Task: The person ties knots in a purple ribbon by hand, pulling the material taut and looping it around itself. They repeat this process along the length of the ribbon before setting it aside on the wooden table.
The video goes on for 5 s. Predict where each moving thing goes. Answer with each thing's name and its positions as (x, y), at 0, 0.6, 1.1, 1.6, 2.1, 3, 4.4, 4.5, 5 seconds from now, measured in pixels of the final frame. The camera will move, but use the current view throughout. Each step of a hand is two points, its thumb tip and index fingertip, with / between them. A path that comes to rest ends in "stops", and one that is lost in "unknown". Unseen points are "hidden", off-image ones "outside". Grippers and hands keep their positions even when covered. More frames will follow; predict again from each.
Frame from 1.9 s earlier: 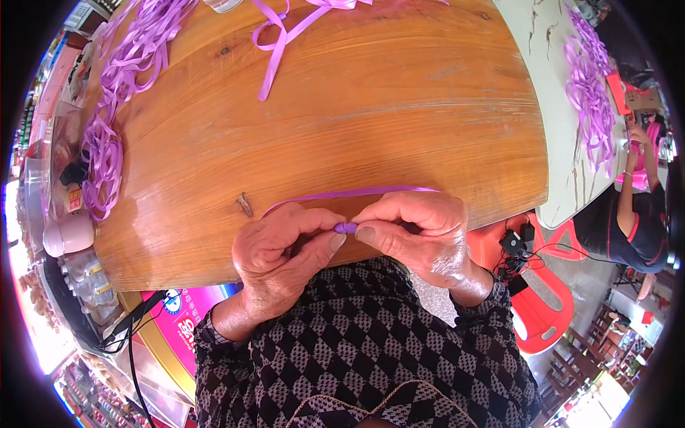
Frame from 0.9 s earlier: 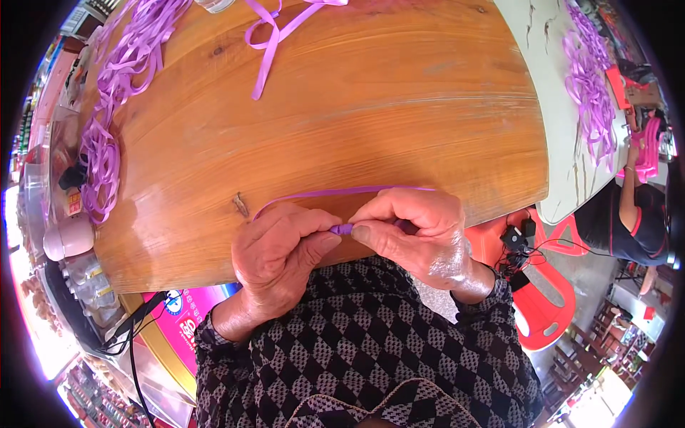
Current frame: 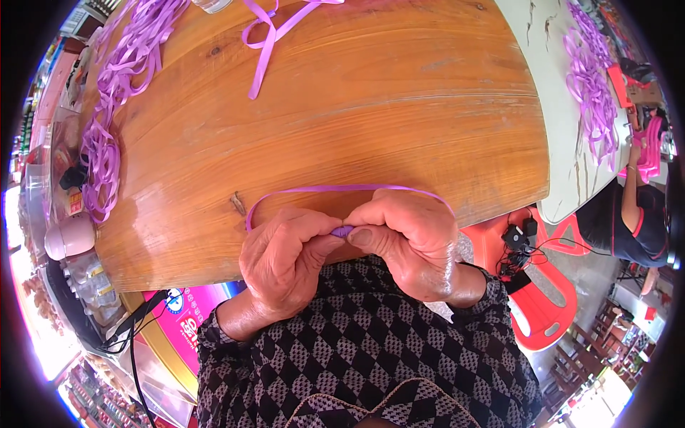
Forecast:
purple ribbon with clasp: (342, 231) (353, 245) (344, 221) (336, 226) (314, 206) hidden hidden hidden hidden
purple ribbon with clasp: (265, 52) (265, 52) (265, 52) (265, 52) (265, 52) (265, 52) (270, 209) (286, 149) (317, 179)
left hand: (343, 235)/(329, 222) (339, 248)/(343, 234) (342, 236)/(332, 213) (336, 233)/(330, 218) (324, 220)/(316, 205) (61, 150)/(48, 149) (194, 270)/(215, 282) (251, 204)/(269, 212) (350, 258)/(349, 248)
right hand: (347, 238)/(352, 227) (357, 250)/(363, 245) (356, 218)/(352, 216) (343, 224)/(349, 226) (335, 198)/(330, 202) (415, 131)/(406, 116) (417, 186)/(425, 171) (398, 201)/(395, 193) (349, 215)/(359, 203)

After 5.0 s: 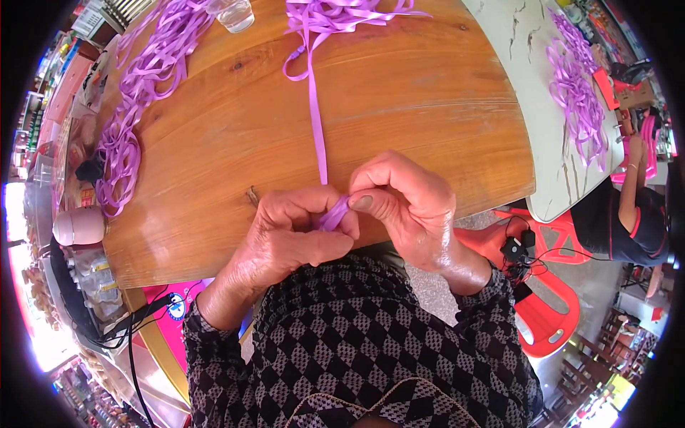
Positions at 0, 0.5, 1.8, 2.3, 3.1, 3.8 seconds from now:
purple ribbon with clasp: (323, 177) (319, 179) (307, 191) (315, 188) (222, 169) (220, 171)
left hand: (352, 237)/(351, 229) (337, 239)/(329, 229) (316, 214)/(310, 206) (326, 214)/(325, 215) (340, 237)/(338, 174) (341, 208)/(337, 173)
right hand: (351, 199)/(359, 190) (350, 192)/(345, 194) (352, 220)/(345, 194) (343, 232)/(348, 218) (358, 229)/(368, 219) (354, 216)/(353, 195)

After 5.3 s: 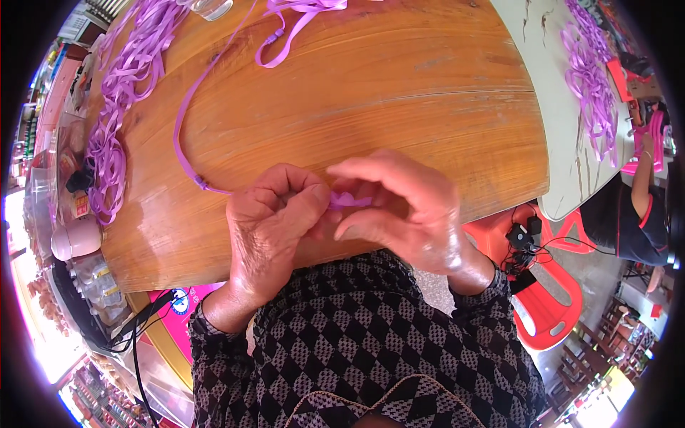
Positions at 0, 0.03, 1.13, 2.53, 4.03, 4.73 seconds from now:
purple ribbon with clasp: (202, 184) (204, 184) (200, 186) (219, 202) stops
left hand: (319, 186)/(323, 194) (320, 187)/(324, 194) (336, 225)/(337, 217) (348, 233)/(347, 232) (353, 241)/(349, 231) (333, 244)/(333, 244)
right hand: (348, 206)/(348, 176) (344, 211)/(343, 177) (353, 235)/(354, 202) (364, 241)/(368, 227) (364, 245)/(368, 215) (372, 248)/(379, 215)

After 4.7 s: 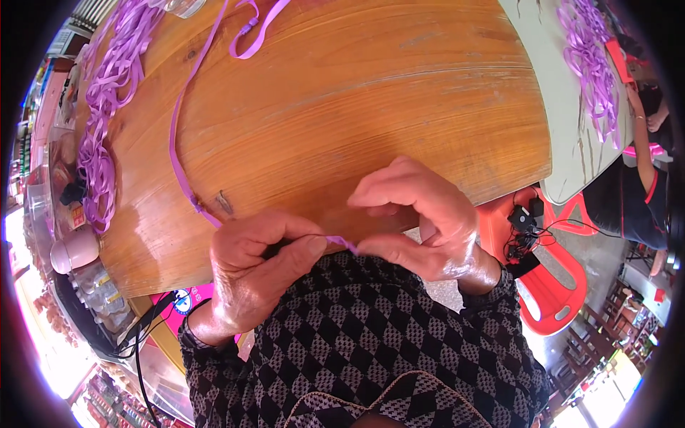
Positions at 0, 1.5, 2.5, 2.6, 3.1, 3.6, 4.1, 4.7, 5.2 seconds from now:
purple ribbon with clasp: (198, 205) (174, 191) (171, 212) (179, 207) (177, 210) (187, 213) (182, 212) (171, 213) (197, 220)
left hand: (318, 241)/(320, 240) (68, 366)/(68, 368) (290, 228)/(299, 216) (262, 218)/(283, 208) (324, 242)/(335, 221) (305, 224)/(296, 185) (317, 238)/(300, 160) (308, 229)/(314, 213) (313, 206)/(326, 213)
right hand: (362, 242)/(366, 208) (230, 241)/(207, 235) (394, 155)/(394, 155) (398, 150)/(396, 148) (326, 210)/(322, 198) (322, 194)/(312, 186) (320, 201)/(310, 195) (318, 210)/(311, 204) (331, 197)/(333, 175)

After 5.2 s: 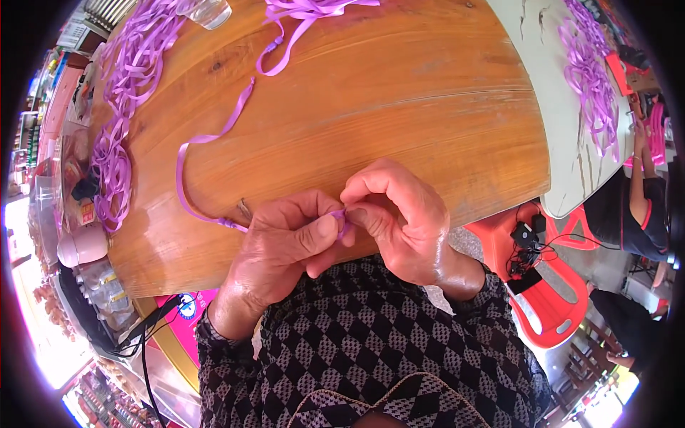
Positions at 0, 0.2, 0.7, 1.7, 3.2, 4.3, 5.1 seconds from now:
purple ribbon with clasp: (225, 223) (229, 226) (236, 231) (227, 217) (224, 232) (241, 227) (241, 226)
left hand: (334, 215)/(344, 222) (323, 213)/(333, 213) (321, 198)/(335, 206) (335, 248)/(326, 212) (328, 239)/(319, 233) (360, 225)/(356, 230) (358, 225)/(359, 221)
right hand: (349, 208)/(352, 188) (350, 203)/(354, 191) (350, 214)/(356, 201) (372, 240)/(381, 232) (376, 236)/(381, 218) (385, 218)/(381, 214) (385, 222)/(384, 208)

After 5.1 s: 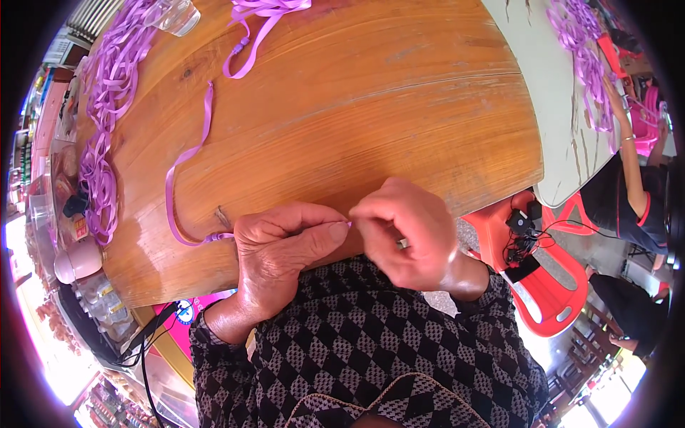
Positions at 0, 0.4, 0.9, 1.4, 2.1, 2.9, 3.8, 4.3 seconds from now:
purple ribbon with clasp: (215, 236) (214, 238) (214, 237) (204, 246) (239, 218) (277, 235) (296, 234) (285, 187)
left hand: (334, 227)/(336, 223) (344, 246)/(346, 241) (334, 260)/(333, 257) (343, 284)/(343, 269) (232, 234)/(225, 229) (287, 250)/(277, 226) (218, 268)/(224, 262) (107, 254)/(113, 261)
right hand: (364, 223)/(359, 209) (351, 245)/(361, 226) (349, 260)/(358, 248) (406, 283)/(420, 262) (506, 92)/(512, 80) (295, 246)/(288, 217) (391, 204)/(391, 190) (566, 120)/(564, 111)

